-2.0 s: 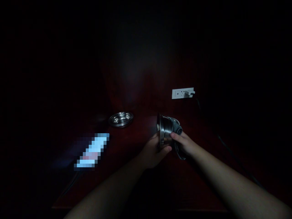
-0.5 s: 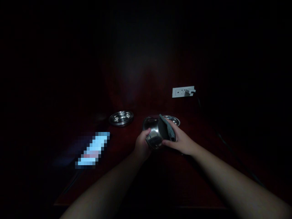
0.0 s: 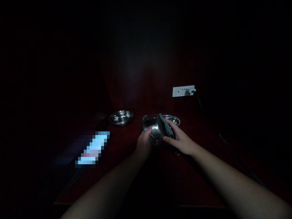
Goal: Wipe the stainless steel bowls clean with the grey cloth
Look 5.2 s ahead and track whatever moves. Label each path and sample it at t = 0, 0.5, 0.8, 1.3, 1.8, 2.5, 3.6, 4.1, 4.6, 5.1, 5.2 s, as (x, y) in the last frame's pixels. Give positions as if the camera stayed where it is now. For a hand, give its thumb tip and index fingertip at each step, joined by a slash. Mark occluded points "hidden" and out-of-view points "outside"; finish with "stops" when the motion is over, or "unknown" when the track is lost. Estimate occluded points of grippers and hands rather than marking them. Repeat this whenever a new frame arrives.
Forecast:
deep stainless steel bowl: (154, 130) (156, 126) (157, 126) (159, 127) (162, 128) (159, 124) (161, 130) (164, 131) (168, 131) stops
grey cloth: (168, 128) (170, 132) (171, 132) (171, 133) (173, 137) (170, 127) (163, 132) (171, 131) (179, 134) stops
left hand: (151, 127)/(156, 129) (161, 131)/(166, 127) (165, 135)/(167, 128) (174, 153)/(170, 126) (168, 149)/(174, 131) (163, 136)/(166, 129) (164, 135)/(167, 137) (169, 141)/(168, 146) (176, 149)/(174, 143) stops
right hand: (164, 138)/(163, 118) (169, 127)/(162, 126) (170, 126)/(160, 125) (171, 125)/(164, 125) (172, 122)/(164, 126) (176, 119)/(160, 123) (167, 135)/(161, 121) (175, 123)/(166, 119) (175, 122)/(169, 127) (178, 118)/(167, 122) (178, 118)/(167, 122)

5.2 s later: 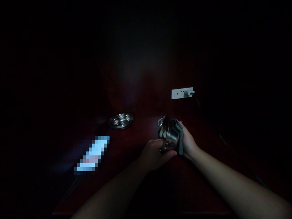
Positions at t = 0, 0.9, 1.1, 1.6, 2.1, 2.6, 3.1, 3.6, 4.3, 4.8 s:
deep stainless steel bowl: (169, 134) (171, 135) (170, 134) (169, 134) (166, 131) (164, 131) (166, 133) (168, 132) stops
grey cloth: (180, 137) (180, 133) (180, 132) (179, 134) (175, 132) (172, 133) (176, 134) (182, 133) (183, 136) (183, 136)
left hand: (177, 153)/(177, 147) (182, 167)/(185, 146) (176, 157)/(183, 147) (182, 165)/(183, 149) (175, 152)/(177, 147) (173, 150)/(178, 139) (174, 154)/(180, 146) (176, 154)/(183, 145) (175, 153)/(182, 142) (176, 155)/(184, 145)
right hand: (178, 120)/(168, 124) (181, 123)/(171, 120) (181, 124)/(172, 120) (180, 125)/(172, 119) (176, 128)/(171, 117) (169, 136)/(169, 117) (176, 125)/(170, 119) (180, 120)/(170, 126) (176, 122)/(168, 129) (182, 119)/(172, 124)

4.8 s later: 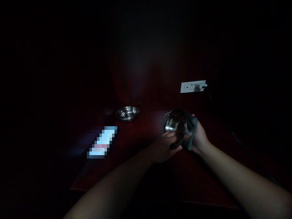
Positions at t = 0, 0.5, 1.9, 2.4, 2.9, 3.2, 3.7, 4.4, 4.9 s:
deep stainless steel bowl: (177, 127) (172, 124) (176, 127) (174, 125) (172, 124) (172, 124) (173, 125) stops
grey cloth: (192, 130) (184, 126) hidden (188, 134) stops
left hand: (183, 148)/(191, 139) (180, 144)/(183, 139) (179, 148)/(191, 141) (177, 145)/(187, 136) (174, 142)/(184, 133) (174, 142)/(184, 132) (175, 143)/(185, 134) (178, 145)/(185, 138) (178, 144)/(185, 137)
right hand: (191, 114)/(180, 118) (186, 123)/(178, 114) unknown

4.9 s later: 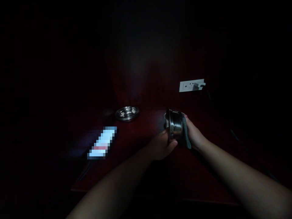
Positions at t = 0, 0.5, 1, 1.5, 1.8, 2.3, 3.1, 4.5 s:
grey cloth: (186, 131) (184, 132) (184, 132) (183, 132) (183, 131) (182, 126) (181, 124) (180, 129)
left hand: (177, 143)/(184, 136) (177, 142)/(183, 132) (178, 142)/(184, 132) (178, 143)/(184, 132) (178, 143)/(184, 133) (179, 145)/(185, 139) (180, 146)/(186, 142) (179, 147)/(183, 142)
right hand: (183, 115)/(172, 118) (182, 118)/(173, 118) (182, 118)/(173, 117) (182, 118)/(173, 116) (182, 119)/(173, 115) (181, 121)/(176, 113) (181, 119)/(176, 113) (185, 119)/(173, 111)

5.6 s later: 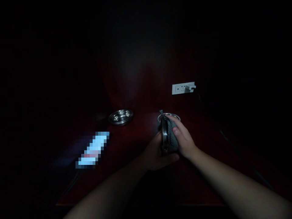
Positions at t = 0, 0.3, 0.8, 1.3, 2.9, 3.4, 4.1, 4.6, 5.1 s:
grey cloth: (172, 134) (170, 134) (175, 131) (177, 132) (182, 132) (173, 132) (175, 133) (173, 136) (177, 131)
left hand: (181, 161)/(178, 135) (179, 158)/(176, 133) (174, 152)/(181, 144) (182, 164)/(183, 147) (183, 167)/(187, 144) (177, 153)/(178, 147) (181, 167)/(181, 140) (179, 160)/(179, 147) (178, 155)/(181, 148)
right hand: (173, 128)/(166, 117) (167, 133)/(163, 117) (174, 122)/(169, 115) (177, 121)/(168, 117) (178, 118)/(170, 121) (171, 131)/(167, 116) (174, 124)/(168, 119) (169, 136)/(165, 118) (177, 119)/(171, 117)

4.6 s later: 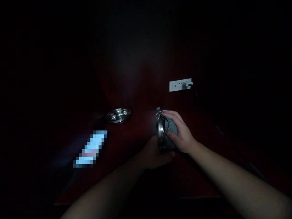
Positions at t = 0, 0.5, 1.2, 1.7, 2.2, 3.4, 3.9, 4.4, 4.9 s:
deep stainless steel bowl: (164, 132) (165, 130) (166, 129) (166, 129) (165, 128) (166, 130) (160, 127) (159, 124) (157, 119)
grey cloth: (171, 131) (174, 127) (178, 130) (179, 130) (178, 129) (178, 128) (173, 134) (173, 134) (164, 122)
left hand: (176, 155)/(177, 142) (175, 150)/(178, 143) (174, 150)/(178, 141) (174, 151)/(179, 141) (174, 150)/(179, 141) (180, 162)/(182, 137) (173, 156)/(176, 131) (170, 148)/(174, 129) (159, 130)/(166, 128)
right hand: (166, 132)/(162, 114) (174, 115)/(168, 113) (172, 113)/(165, 119) (172, 113)/(164, 118) (173, 113)/(166, 118) (174, 113)/(168, 117) (170, 116)/(163, 124) (172, 115)/(159, 121) (168, 120)/(158, 120)

